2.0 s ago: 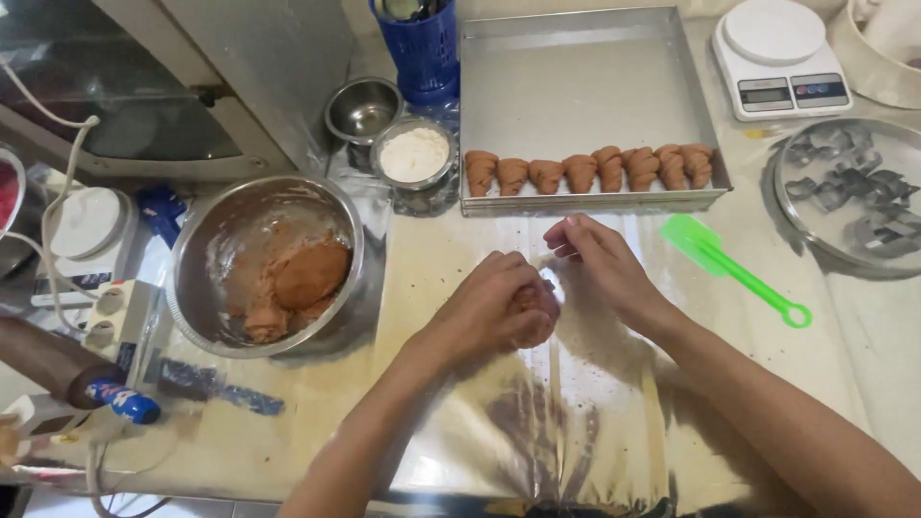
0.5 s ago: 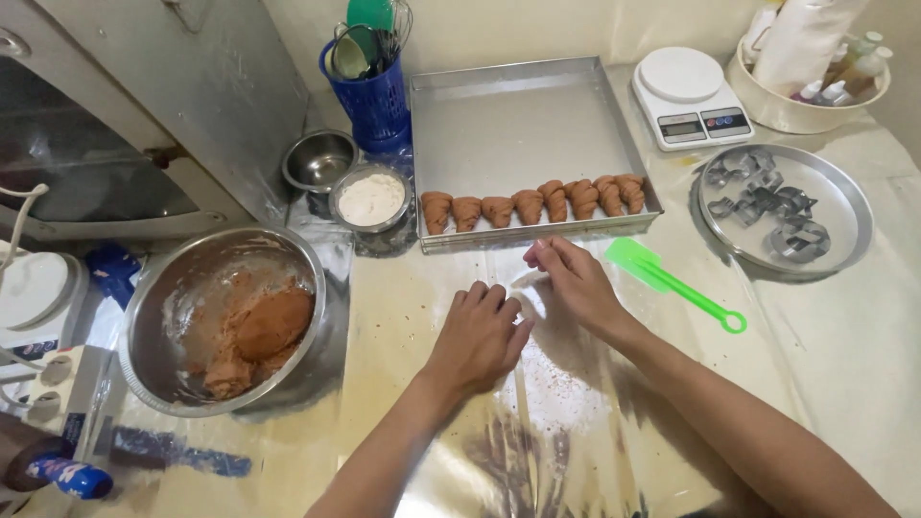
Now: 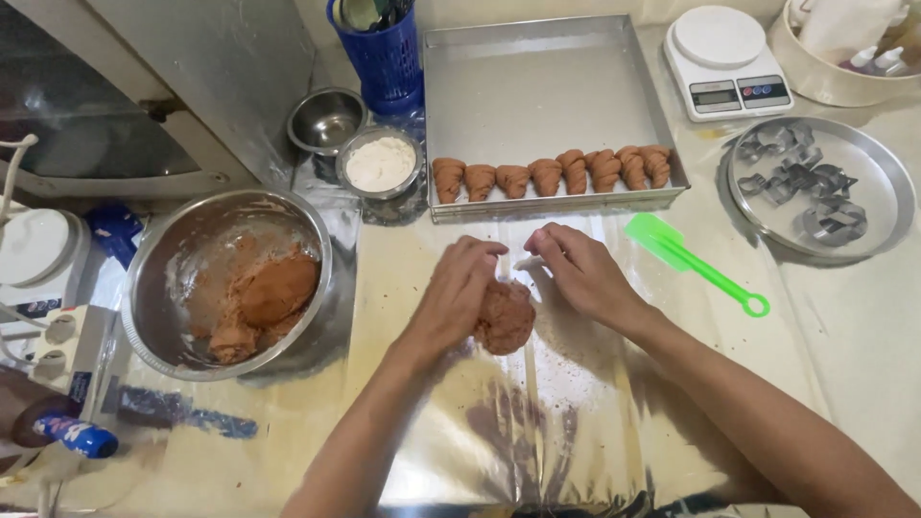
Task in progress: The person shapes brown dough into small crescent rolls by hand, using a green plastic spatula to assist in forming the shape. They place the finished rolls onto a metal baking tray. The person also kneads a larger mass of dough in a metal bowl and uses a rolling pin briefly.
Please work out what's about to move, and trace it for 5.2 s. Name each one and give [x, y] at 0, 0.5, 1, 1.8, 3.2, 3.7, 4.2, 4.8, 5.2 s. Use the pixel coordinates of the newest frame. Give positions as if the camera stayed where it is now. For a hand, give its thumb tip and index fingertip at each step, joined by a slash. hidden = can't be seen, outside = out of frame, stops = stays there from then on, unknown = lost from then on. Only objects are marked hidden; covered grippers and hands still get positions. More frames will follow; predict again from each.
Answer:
small lump of brown dough: [505, 317] hidden hidden [509, 301] [507, 272] [534, 294] [537, 309] [527, 329] [545, 325]
left hand: [489, 256]/[507, 255] [407, 229]/[424, 238] [434, 300]/[445, 292] [480, 316]/[491, 296] [496, 227]/[544, 244] [575, 294]/[564, 288] [548, 292]/[539, 264] [445, 224]/[439, 228] [351, 134]/[352, 144]
right hand: [540, 226]/[528, 253] [440, 296]/[464, 293] [457, 305]/[476, 311] [501, 269]/[504, 270] [536, 218]/[533, 260] [585, 217]/[560, 242] [535, 227]/[510, 288] [490, 300]/[529, 312] [515, 257]/[525, 257]

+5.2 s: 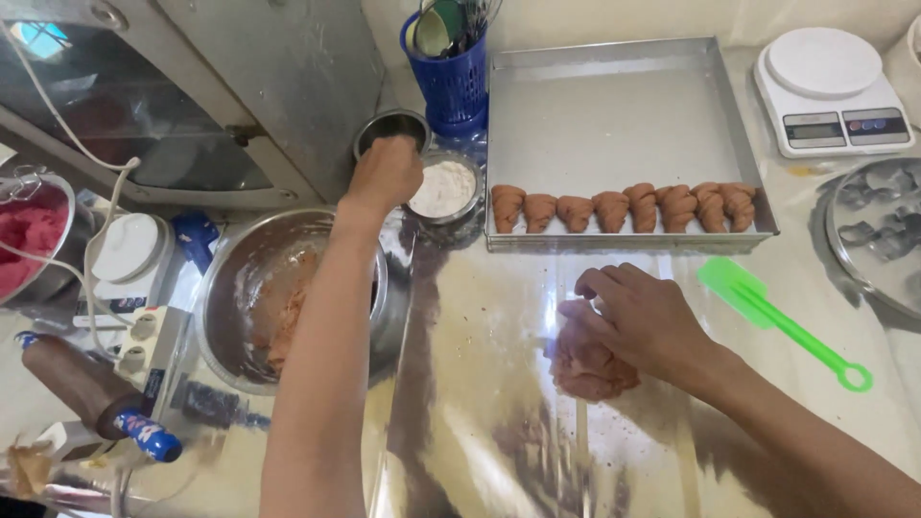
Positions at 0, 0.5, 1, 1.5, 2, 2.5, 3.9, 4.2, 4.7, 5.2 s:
small lump of brown dough: [593, 366] [593, 366] [593, 366] [593, 366] [593, 366] [600, 352] [579, 312] [567, 356] [547, 319] [573, 334]
left hand: [413, 158]/[412, 168] [413, 160]/[410, 172] [431, 134]/[484, 141] [672, 279]/[608, 185] [677, 312]/[658, 218] [617, 403]/[615, 312] [569, 299]/[582, 313] [557, 290]/[568, 354] [573, 297]/[555, 325] [554, 319]/[573, 298]
right hand: [572, 299]/[582, 298] [550, 269]/[554, 268] [631, 164]/[566, 191] [732, 174]/[599, 155] [758, 189]/[621, 175] [643, 265]/[615, 279] [635, 264]/[603, 310] [581, 295]/[568, 327] [619, 293]/[575, 276] [608, 262]/[592, 319]

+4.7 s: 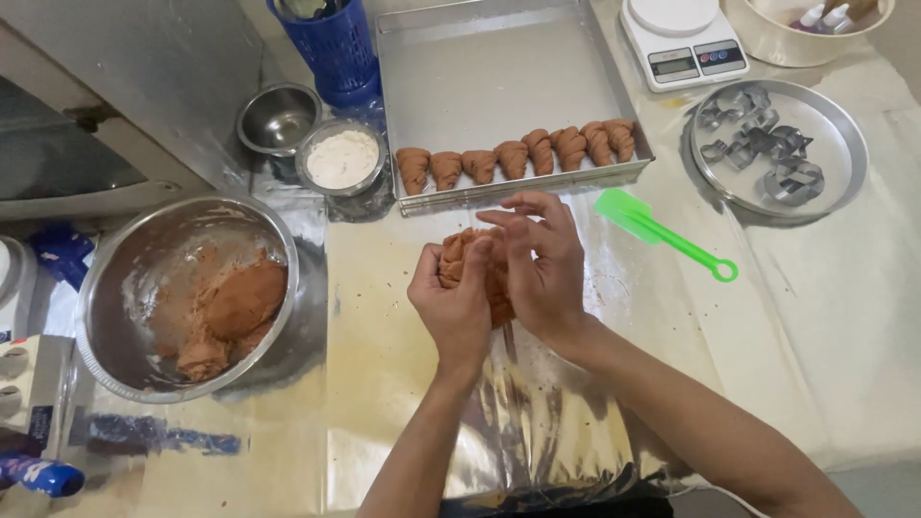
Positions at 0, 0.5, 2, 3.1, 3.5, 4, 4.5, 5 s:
small lump of brown dough: [472, 270] [500, 279] [504, 279] [500, 256] [503, 293] [474, 259] [454, 284] [441, 291]
left hand: [484, 236]/[473, 266] [467, 256]/[487, 239] [457, 242]/[510, 237] [448, 240]/[510, 286] [424, 248]/[499, 238] [437, 214]/[486, 257] [436, 245]/[430, 213] [386, 232]/[445, 260]
right hand: [519, 217]/[481, 213] [508, 193]/[503, 252] [537, 164]/[523, 240] [585, 165]/[493, 172] [575, 147]/[551, 234] [566, 152]/[501, 217] [521, 291]/[512, 289] [449, 286]/[447, 279]

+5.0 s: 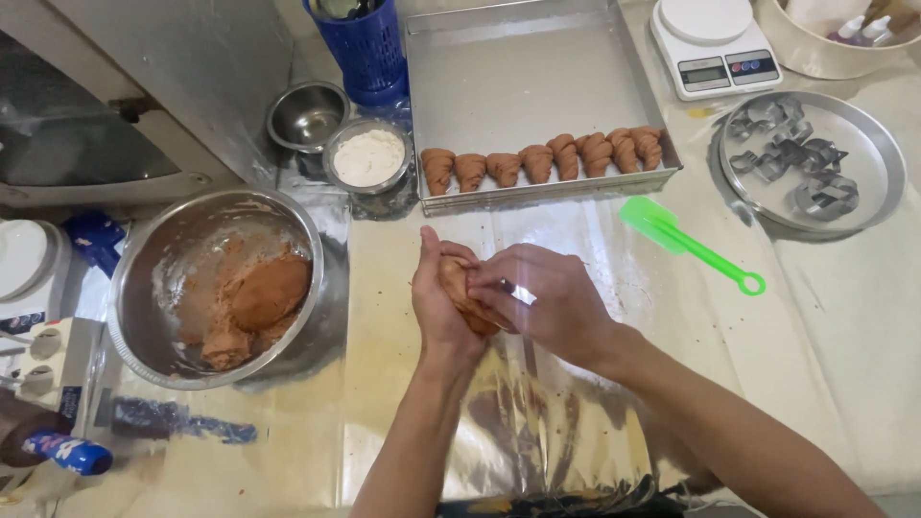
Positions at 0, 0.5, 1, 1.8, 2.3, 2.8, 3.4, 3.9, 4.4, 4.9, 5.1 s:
small lump of brown dough: [466, 294] [460, 283] [460, 289] [479, 272] [462, 273] [473, 286] [470, 283] [523, 357] [508, 346] [509, 285] [519, 276]
left hand: [415, 233]/[471, 263] [437, 234]/[458, 267] [432, 234]/[456, 262] [439, 241]/[461, 232] [422, 232]/[470, 235] [440, 227]/[448, 212] [429, 238]/[488, 267] [548, 294]/[559, 303] [522, 283]/[534, 275] [550, 305]/[532, 291] [528, 277]/[534, 273]
right hand: [476, 289]/[474, 282] [460, 332]/[462, 291] [457, 332]/[455, 283] [583, 319]/[576, 309] [481, 304]/[492, 297] [464, 312]/[491, 250] [468, 319]/[504, 335] [541, 387]/[544, 346] [533, 361]/[538, 335] [516, 246]/[493, 264] [541, 225]/[498, 214]

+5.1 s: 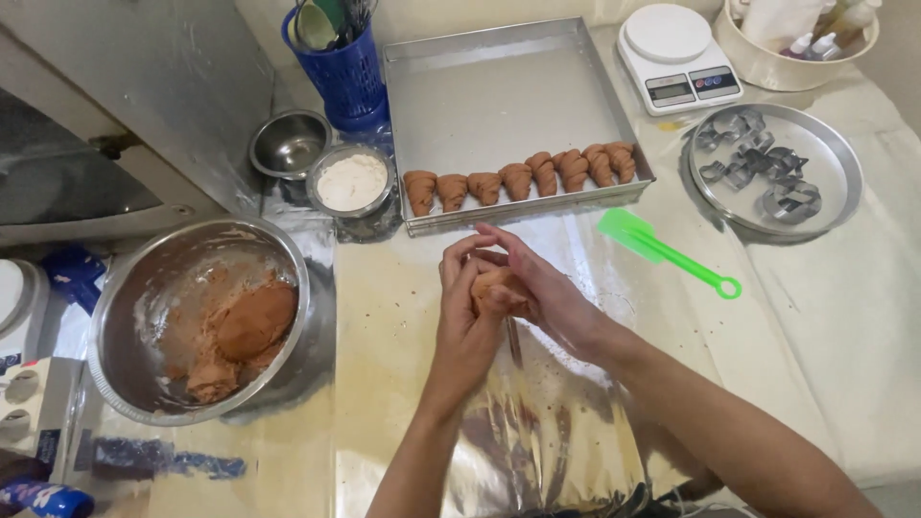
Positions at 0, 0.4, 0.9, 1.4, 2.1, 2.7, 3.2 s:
small lump of brown dough: [499, 292] [509, 289] [467, 333] [456, 312] [447, 318] [456, 309] [446, 279]
left hand: [507, 293]/[514, 288] [459, 312]/[466, 221] [405, 260]/[458, 296] [408, 305]/[474, 236] [385, 264]/[438, 290] [417, 252]/[428, 267] [423, 264]/[425, 243]
right hand: [518, 242]/[477, 232] [510, 218]/[499, 317] [493, 241]/[448, 275] [452, 261]/[453, 321] [444, 294]/[430, 321] [499, 325]/[530, 323] [568, 413]/[589, 401]

